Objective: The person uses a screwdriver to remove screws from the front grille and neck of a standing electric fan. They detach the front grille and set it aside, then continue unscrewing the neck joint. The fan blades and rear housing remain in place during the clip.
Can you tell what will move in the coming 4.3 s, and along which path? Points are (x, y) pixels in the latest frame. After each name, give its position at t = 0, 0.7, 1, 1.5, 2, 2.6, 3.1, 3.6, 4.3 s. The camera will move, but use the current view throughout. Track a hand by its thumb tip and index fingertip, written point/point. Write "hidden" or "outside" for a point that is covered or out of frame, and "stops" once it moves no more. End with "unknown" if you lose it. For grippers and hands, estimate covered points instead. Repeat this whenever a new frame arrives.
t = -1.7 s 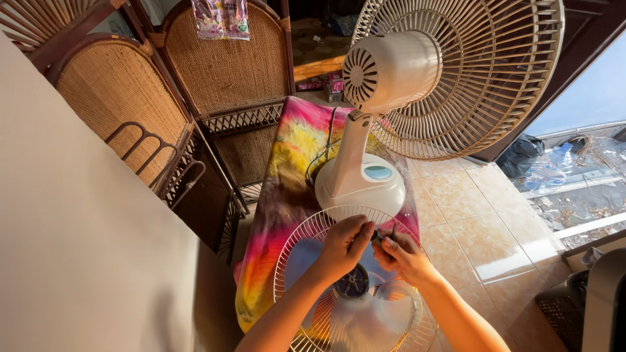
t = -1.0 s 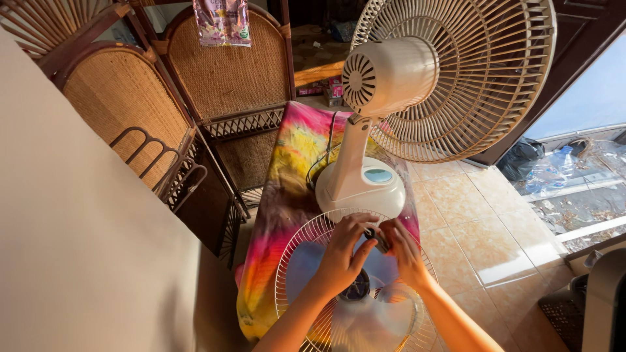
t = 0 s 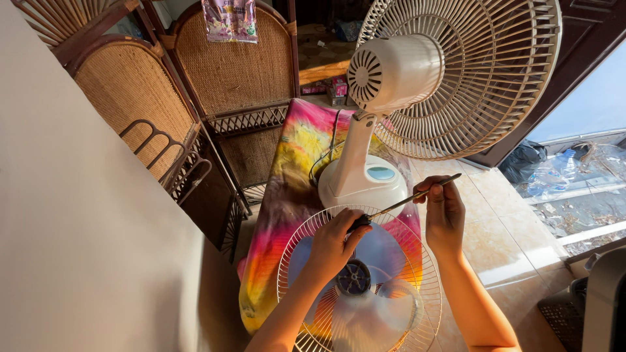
black-handled screwdriver: (387, 210) (380, 220) (375, 223) (384, 238) (383, 235) (381, 235) (369, 219) (381, 186) (403, 149)
left hand: (370, 228)/(361, 217) (372, 234)/(366, 227) (372, 236)/(369, 233) (389, 249)/(380, 244) (387, 245)/(382, 239) (388, 244)/(378, 239) (368, 219)/(381, 224) (352, 174)/(342, 156) (366, 108)/(369, 112)
right hand: (435, 187)/(422, 189) (412, 205)/(404, 204) (393, 206)/(383, 210) (440, 187)/(435, 218) (432, 193)/(411, 193) (396, 213)/(397, 218) (395, 191)/(382, 193) (384, 195)/(380, 192) (402, 154)/(402, 139)

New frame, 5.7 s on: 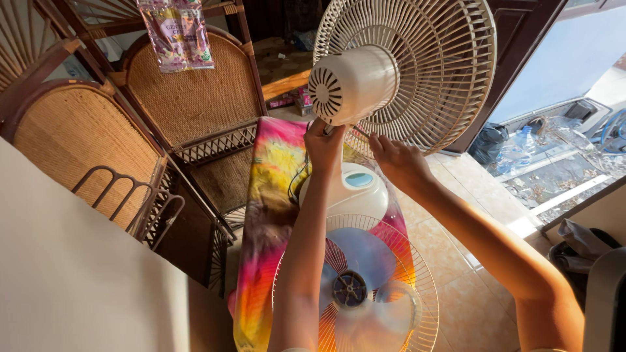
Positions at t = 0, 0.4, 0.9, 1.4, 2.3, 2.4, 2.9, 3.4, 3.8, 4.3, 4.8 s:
right hand: (381, 150)/(374, 135) (368, 144)/(377, 139) (370, 141)/(375, 146) (382, 144)/(376, 133) (376, 139)/(383, 142) (376, 142)/(387, 143) (374, 145)/(383, 146) (385, 153)/(378, 138) (372, 140)/(383, 140) (380, 146)/(393, 147) (378, 146)/(388, 145)

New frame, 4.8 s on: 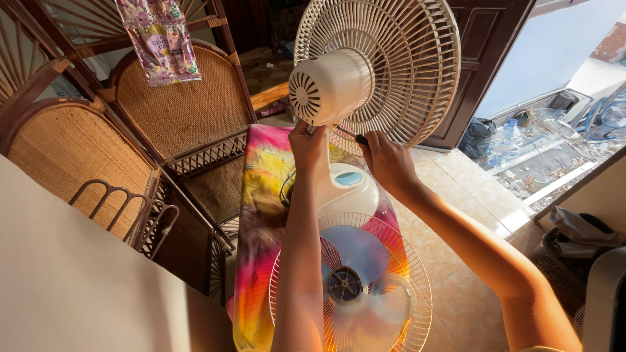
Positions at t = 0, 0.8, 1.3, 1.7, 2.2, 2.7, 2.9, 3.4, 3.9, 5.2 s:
right hand: (360, 146)/(369, 144) (361, 144)/(370, 142) (361, 144)/(370, 142) (358, 145)/(363, 140) (358, 140)/(368, 146) (357, 145)/(366, 141) (358, 133)/(366, 138) (351, 145)/(351, 139) (359, 145)/(360, 145) (353, 150)/(358, 143)

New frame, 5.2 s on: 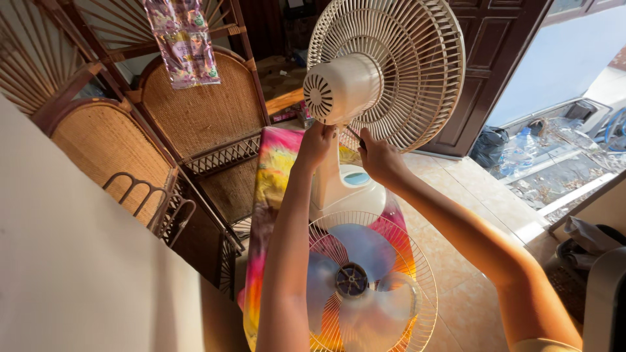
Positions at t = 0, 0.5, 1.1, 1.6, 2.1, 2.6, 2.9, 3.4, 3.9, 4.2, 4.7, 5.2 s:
left hand: (334, 125)/(331, 119) (333, 126)/(332, 118) (336, 133)/(334, 128) (338, 132)/(335, 127) (337, 132)/(333, 127) (337, 133)/(331, 135) (337, 134)/(333, 134) (336, 132)/(332, 129) (334, 134)/(330, 127) (333, 131)/(330, 123) (340, 131)/(332, 119) (340, 129)/(333, 118)
right hand: (362, 150)/(367, 143) (366, 144)/(366, 136) (372, 146)/(365, 147) (370, 150)/(369, 133) (364, 145)/(364, 135) (375, 144)/(378, 145) (376, 152)/(374, 144) (369, 145)/(372, 143) (368, 154)/(372, 142) (361, 147)/(362, 146) (360, 156)/(364, 145) (365, 148)/(366, 141)

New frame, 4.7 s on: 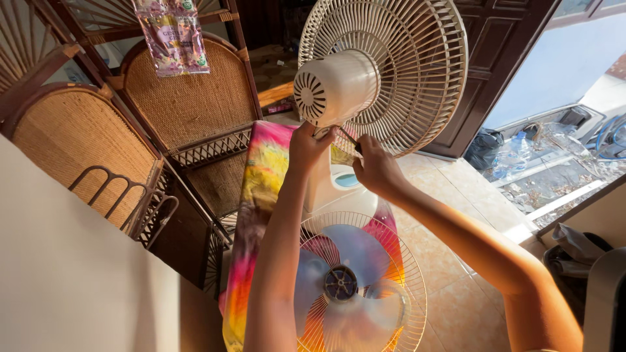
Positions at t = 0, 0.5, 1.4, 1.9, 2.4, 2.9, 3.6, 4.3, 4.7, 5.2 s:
right hand: (356, 158)/(361, 146) (362, 149)/(363, 142) (361, 148)/(356, 135) (360, 136)/(359, 141) (358, 141)/(365, 145) (364, 149)/(362, 143) (363, 152)/(360, 137) (362, 156)/(359, 147) (365, 140)/(363, 145) (360, 144)/(369, 137)

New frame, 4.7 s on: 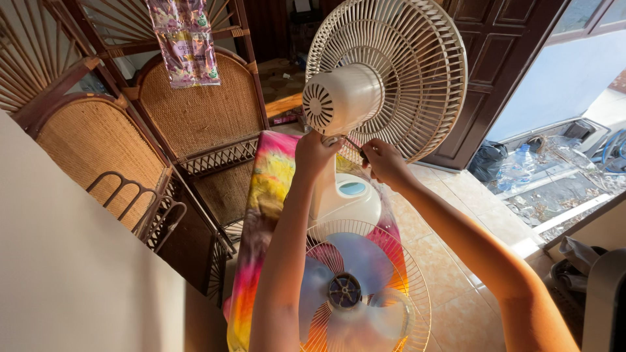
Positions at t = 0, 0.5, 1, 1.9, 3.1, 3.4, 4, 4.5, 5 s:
left hand: (343, 143)/(330, 130) (342, 140)/(329, 126) (344, 141)/(331, 130) (343, 139)/(330, 128) (317, 159)/(340, 142) (311, 156)/(338, 138) stops

